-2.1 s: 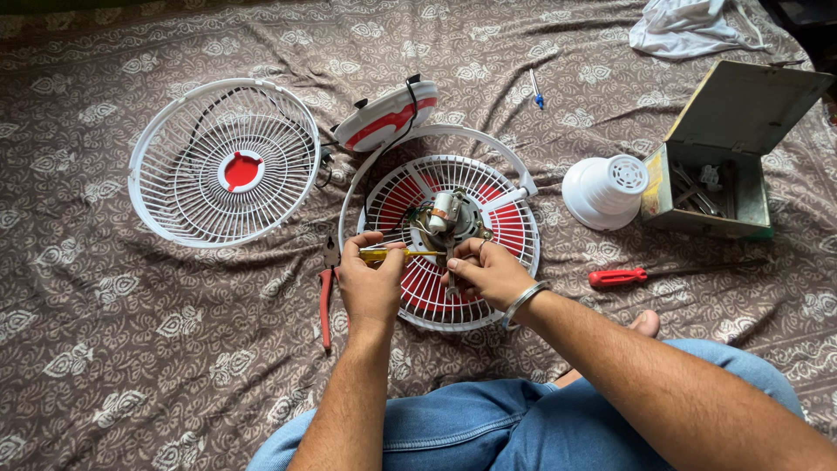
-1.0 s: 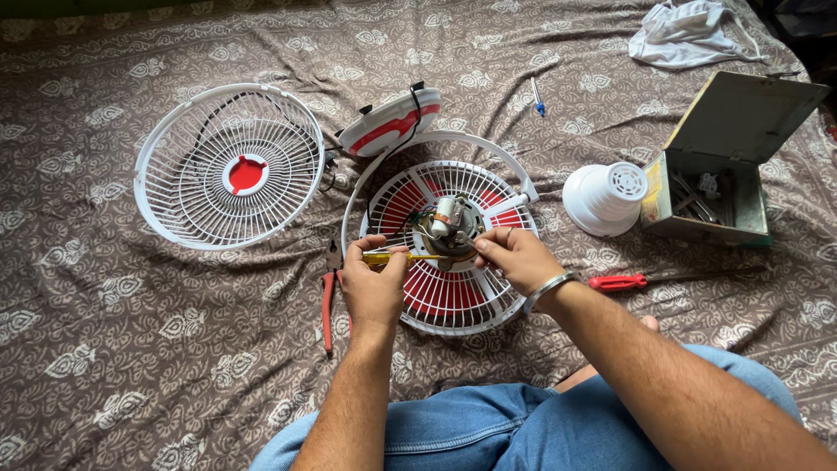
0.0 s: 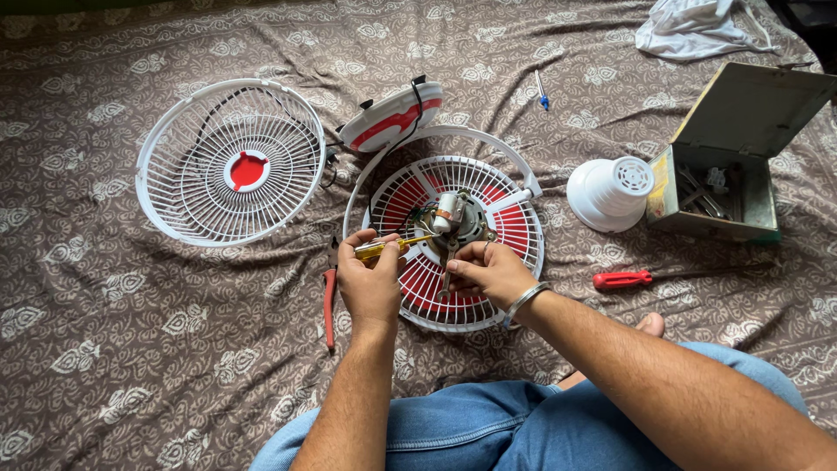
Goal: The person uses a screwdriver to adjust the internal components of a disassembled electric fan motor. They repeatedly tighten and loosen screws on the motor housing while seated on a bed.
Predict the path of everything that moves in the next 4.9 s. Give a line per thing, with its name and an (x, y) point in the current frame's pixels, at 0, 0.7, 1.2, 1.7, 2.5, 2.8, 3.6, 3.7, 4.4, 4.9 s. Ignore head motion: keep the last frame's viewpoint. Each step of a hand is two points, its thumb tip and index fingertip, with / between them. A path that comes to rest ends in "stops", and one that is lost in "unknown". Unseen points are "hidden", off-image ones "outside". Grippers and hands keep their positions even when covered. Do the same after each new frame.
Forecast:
small metal wrench: (449, 268) (452, 268) (452, 268) (464, 251) (473, 244) (466, 260) (454, 268) (454, 267) (464, 263) (469, 249)
right hand: (452, 263)/(450, 266) (456, 259)/(452, 263) (457, 259)/(453, 264) (468, 250)/(464, 255) (474, 243)/(470, 248) (474, 263)/(466, 261) (458, 268)/(454, 267) (458, 267)/(454, 266) (465, 260)/(458, 261) (474, 247)/(466, 248)

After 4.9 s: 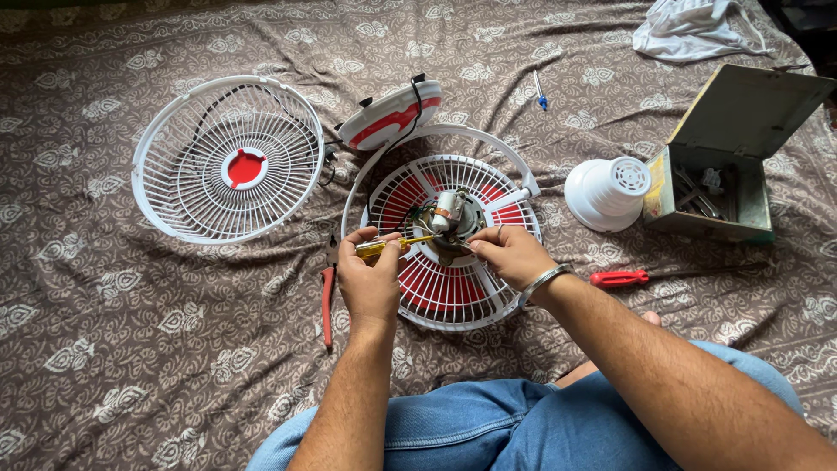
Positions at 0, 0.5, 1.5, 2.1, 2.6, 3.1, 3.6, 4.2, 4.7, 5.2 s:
small metal wrench: (468, 247) (465, 265) (452, 265) (465, 249) (476, 241) (459, 265) (456, 267) (487, 231) (481, 251) (461, 268)
right hand: (474, 245)/(466, 246) (469, 260)/(464, 262) (456, 258)/(451, 263) (469, 247)/(465, 249) (487, 239)/(479, 234) (461, 274)/(458, 264) (458, 276)/(456, 267) (495, 235)/(491, 230) (487, 251)/(485, 243) (464, 273)/(460, 270)

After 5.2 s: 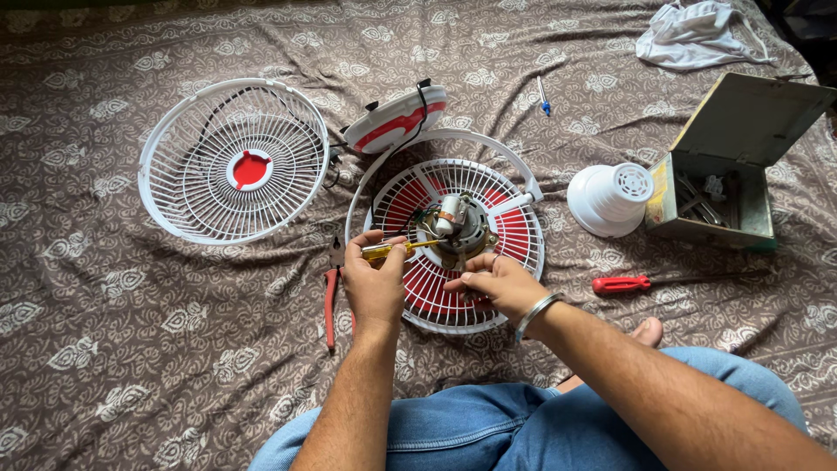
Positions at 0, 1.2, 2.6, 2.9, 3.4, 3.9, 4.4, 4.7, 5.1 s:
yellow-handled screwdriver: (402, 246) (402, 246) (407, 253) (408, 252) (407, 253) (407, 269) (454, 272) (449, 266) (435, 263)
small metal wrench: (463, 271) (457, 266) (480, 248) (480, 249) (489, 243) (501, 219) (489, 216) (484, 218) (477, 238)
left hand: (396, 243)/(380, 233) (398, 245)/(382, 234) (406, 249)/(390, 240) (407, 248)/(391, 241) (405, 249)/(391, 241) (410, 261)/(393, 243) (449, 276)/(440, 264) (445, 273)/(433, 260) (429, 267)/(422, 252)
right hand: (466, 275)/(462, 272) (459, 272)/(457, 272) (485, 248)/(479, 248) (486, 249)/(479, 251) (497, 241)/(494, 250) (508, 212)/(501, 212) (493, 218)/(484, 216) (488, 220)/(481, 218) (483, 246)/(477, 244)

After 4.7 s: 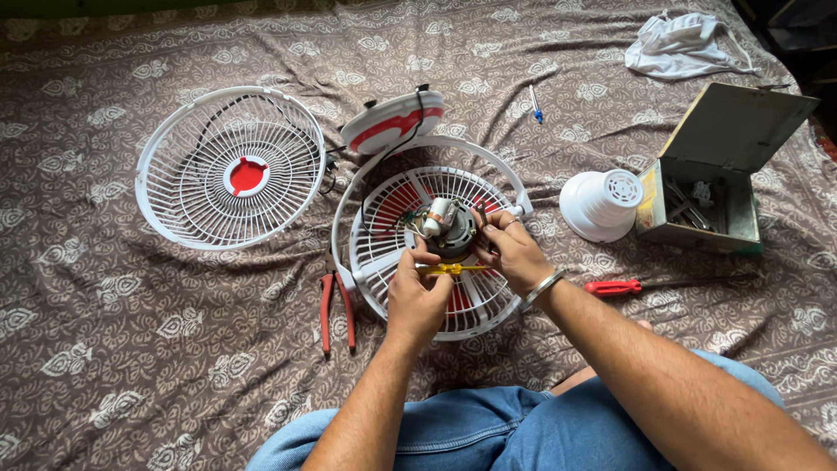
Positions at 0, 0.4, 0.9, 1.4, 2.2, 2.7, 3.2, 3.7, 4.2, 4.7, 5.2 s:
yellow-handled screwdriver: (449, 268) (435, 266) (425, 265) (411, 269) (411, 254) (416, 256) (417, 257) (415, 254) (413, 253) (410, 252) (407, 251)
small metal wrench: (483, 221) (476, 241) (485, 240) (488, 255) (463, 271) stops
left hand: (444, 275)/(433, 262) (428, 269)/(421, 255) (418, 267)/(411, 256) (408, 267)/(401, 258) (407, 254)/(396, 250) (411, 256)/(401, 252) (413, 256)/(406, 251) (412, 255)/(405, 250) (407, 254)/(402, 250) (407, 249)/(395, 247) (402, 245)/(392, 243)
right hand: (487, 224)/(479, 221) (481, 249)/(476, 247) (492, 241)/(484, 239) (495, 259)/(490, 257) (465, 274)/(464, 278) (463, 273)/(459, 276) (464, 273)/(452, 276) stops

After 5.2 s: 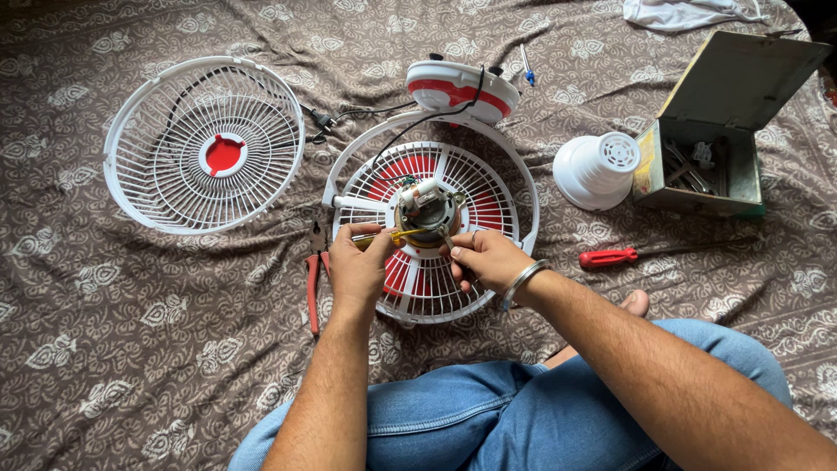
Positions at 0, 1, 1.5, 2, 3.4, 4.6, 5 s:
right hand: (452, 250)/(439, 257) (462, 237)/(459, 243) (452, 256)/(442, 265) (442, 256)/(433, 265) (462, 235)/(458, 242) (445, 259)/(439, 263) (453, 256)/(442, 263)

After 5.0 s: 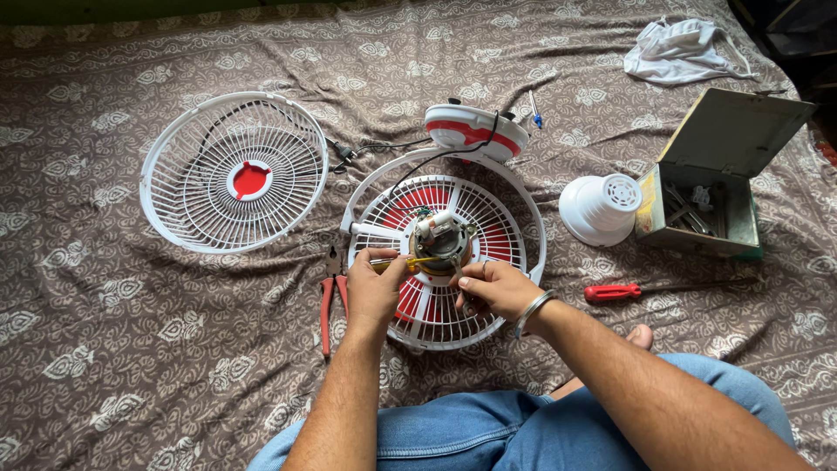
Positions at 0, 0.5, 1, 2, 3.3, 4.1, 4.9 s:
small metal wrench: (462, 279) (467, 268) (474, 252) (459, 287) (451, 285) (473, 262) (478, 249)
right hand: (462, 280)/(451, 287) (470, 271)/(460, 273) (478, 251)/(481, 247) (461, 296)/(460, 288) (451, 287)/(443, 296) (479, 264)/(468, 268) (476, 243)/(472, 224)

